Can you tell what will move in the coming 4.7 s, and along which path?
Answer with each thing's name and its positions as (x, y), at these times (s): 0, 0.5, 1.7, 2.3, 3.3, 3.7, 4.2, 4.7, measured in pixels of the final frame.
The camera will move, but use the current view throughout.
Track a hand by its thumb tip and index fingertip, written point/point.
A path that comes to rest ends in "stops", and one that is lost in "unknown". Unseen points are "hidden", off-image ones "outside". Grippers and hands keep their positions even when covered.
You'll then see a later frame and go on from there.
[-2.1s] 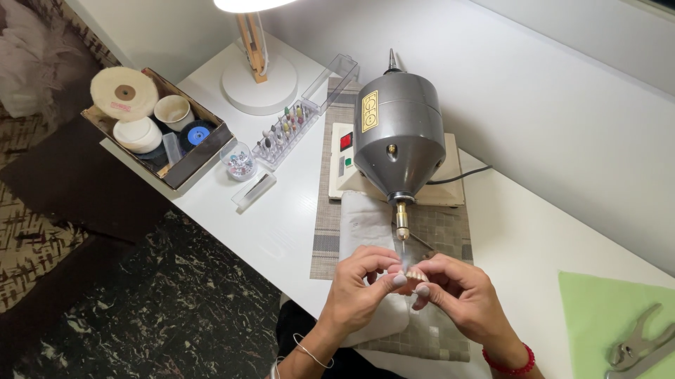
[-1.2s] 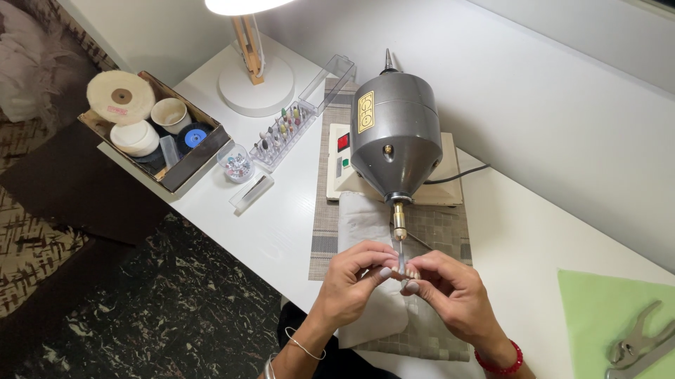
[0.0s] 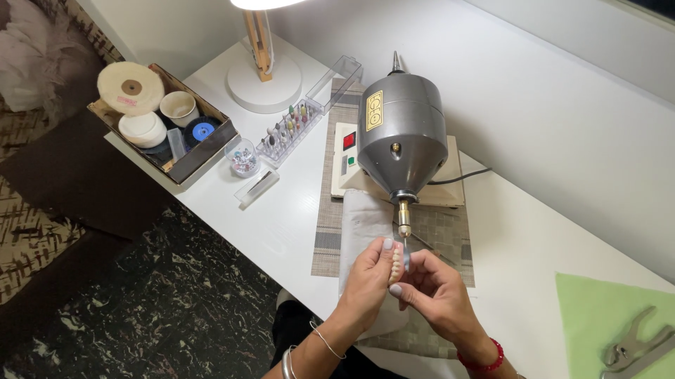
pink denture with white teeth: (397, 263) (398, 264) (400, 263) (400, 263) (394, 274) (406, 274) (407, 280) (409, 280)
left hand: (393, 239)/(398, 264) (395, 239)/(398, 263) (394, 238)/(404, 260) (394, 239)/(404, 258) (388, 262)/(394, 264) (400, 271)/(405, 267) (402, 274)/(406, 267) (404, 276)/(407, 266)
right hand: (392, 287)/(398, 277) (392, 286)/(400, 281) (397, 284)/(402, 275) (397, 285)/(402, 272) (395, 295)/(406, 295) (415, 281)/(412, 273) (421, 279)/(412, 275) (422, 277)/(413, 269)

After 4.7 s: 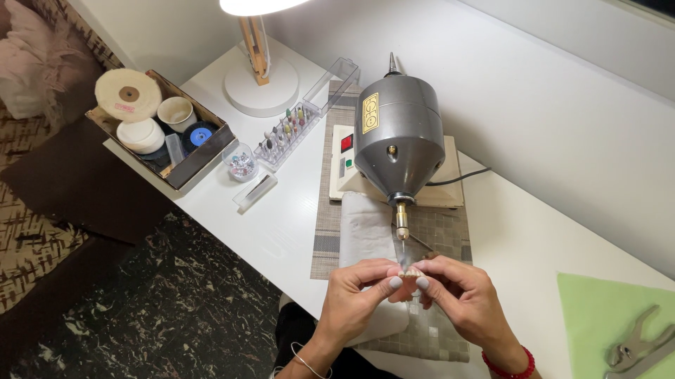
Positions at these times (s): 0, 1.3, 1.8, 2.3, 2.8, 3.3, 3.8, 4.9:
pink denture with white teeth: (406, 284) (397, 285) (393, 283) (394, 284) (395, 285) (393, 281) (394, 277) (395, 272)
left hand: (401, 280)/(405, 269) (393, 280)/(398, 272) (390, 278)/(395, 269) (389, 277)/(395, 269) (388, 281)/(393, 273) (386, 280)/(393, 271) (386, 282)/(390, 269) (388, 274)/(393, 263)
right hand: (419, 281)/(411, 273) (413, 285)/(406, 276) (409, 282)/(406, 273) (410, 284)/(407, 275) (410, 287)/(430, 282) (411, 281)/(432, 280) (415, 282)/(431, 284) (414, 280)/(430, 286)

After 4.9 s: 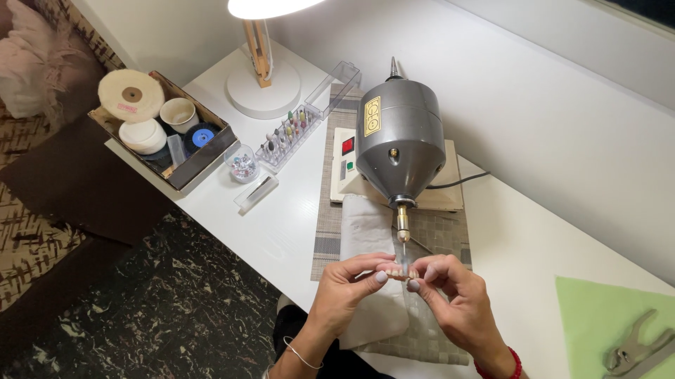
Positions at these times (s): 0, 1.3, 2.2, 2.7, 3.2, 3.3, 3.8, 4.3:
pink denture with white teeth: (395, 274) (401, 282) (413, 283) (412, 281) (407, 283) (409, 283) (399, 274) (398, 272)
left hand: (389, 275)/(394, 265) (393, 276)/(398, 272) (407, 281)/(407, 272) (407, 280)/(412, 269) (402, 278)/(406, 272) (403, 280)/(407, 273) (393, 253)/(400, 270) (395, 244)/(401, 270)
right hand: (414, 282)/(430, 287) (416, 288)/(431, 292) (426, 290)/(445, 294) (428, 287)/(439, 288) (422, 285)/(431, 288) (424, 287)/(435, 289) (397, 302)/(414, 307) (395, 297)/(412, 305)

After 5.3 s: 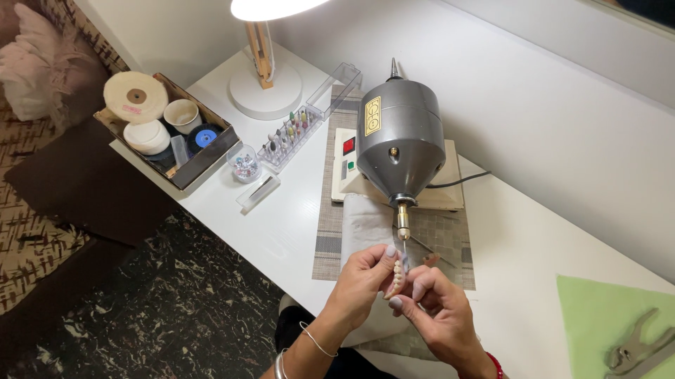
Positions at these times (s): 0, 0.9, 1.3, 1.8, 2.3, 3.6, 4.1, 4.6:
left hand: (396, 247)/(401, 274) (394, 237)/(402, 261) (393, 234)/(400, 259) (392, 234)/(399, 258) (390, 235)/(397, 261) (393, 243)/(397, 269) (402, 249)/(397, 277) (398, 254)/(400, 274)
right hand: (396, 300)/(417, 305) (399, 288)/(420, 292) (400, 287)/(422, 288) (400, 284)/(423, 284) (400, 284)/(422, 285) (398, 296)/(419, 298) stops

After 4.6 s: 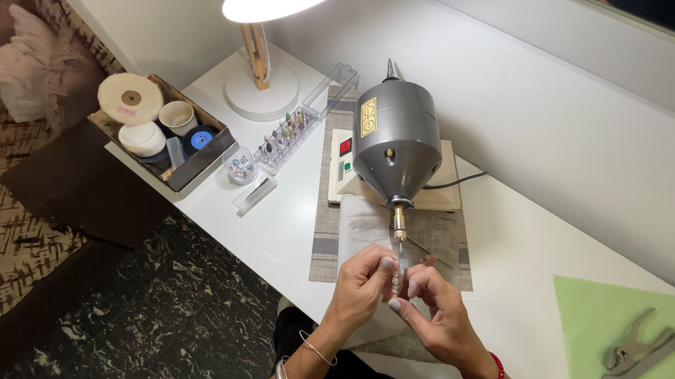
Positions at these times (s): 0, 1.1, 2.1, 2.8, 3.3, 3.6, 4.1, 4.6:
left hand: (394, 256)/(396, 277) (388, 269)/(396, 272) (384, 276)/(387, 249) (390, 272)/(386, 264) (384, 263)/(389, 261) (384, 257)/(388, 254) (381, 266)/(387, 264) (381, 267)/(384, 263)
right hand: (394, 302)/(414, 302) (393, 299)/(414, 300) (395, 300)/(415, 280) (410, 286)/(403, 281) (407, 291)/(401, 292) (406, 286)/(403, 288) (408, 299)/(395, 291) (405, 299)/(397, 295)

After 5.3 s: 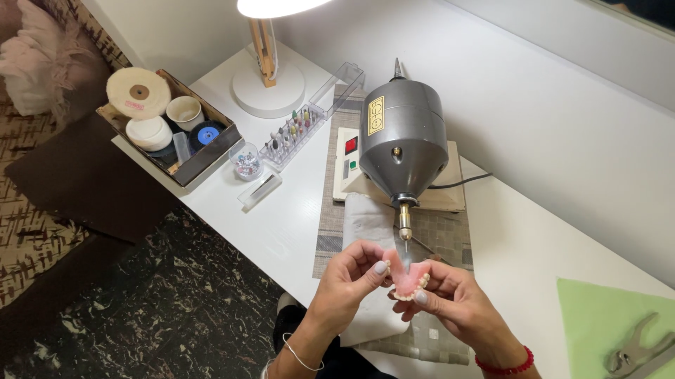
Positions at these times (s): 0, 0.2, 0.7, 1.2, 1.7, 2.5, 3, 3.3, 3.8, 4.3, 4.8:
pink denture with white teeth: (407, 277) (407, 279) (402, 276) (393, 273) (407, 275) (415, 261) (414, 260) stops
left hand: (387, 264)/(389, 261) (387, 267)/(389, 264) (385, 262)/(386, 261) (379, 259)/(380, 256) (387, 268)/(386, 261) (398, 267)/(389, 260) (397, 264)/(387, 259) (401, 265)/(391, 258) (396, 261)/(386, 255) stops
right hand: (413, 294)/(404, 290) (417, 298)/(404, 290) (410, 293)/(404, 291) (399, 291)/(387, 279) (416, 288)/(406, 285) (435, 272)/(421, 246) (430, 271)/(417, 245) (436, 268)/(421, 246) (428, 269)/(415, 251) (428, 266)/(415, 251) (435, 269)/(423, 254)

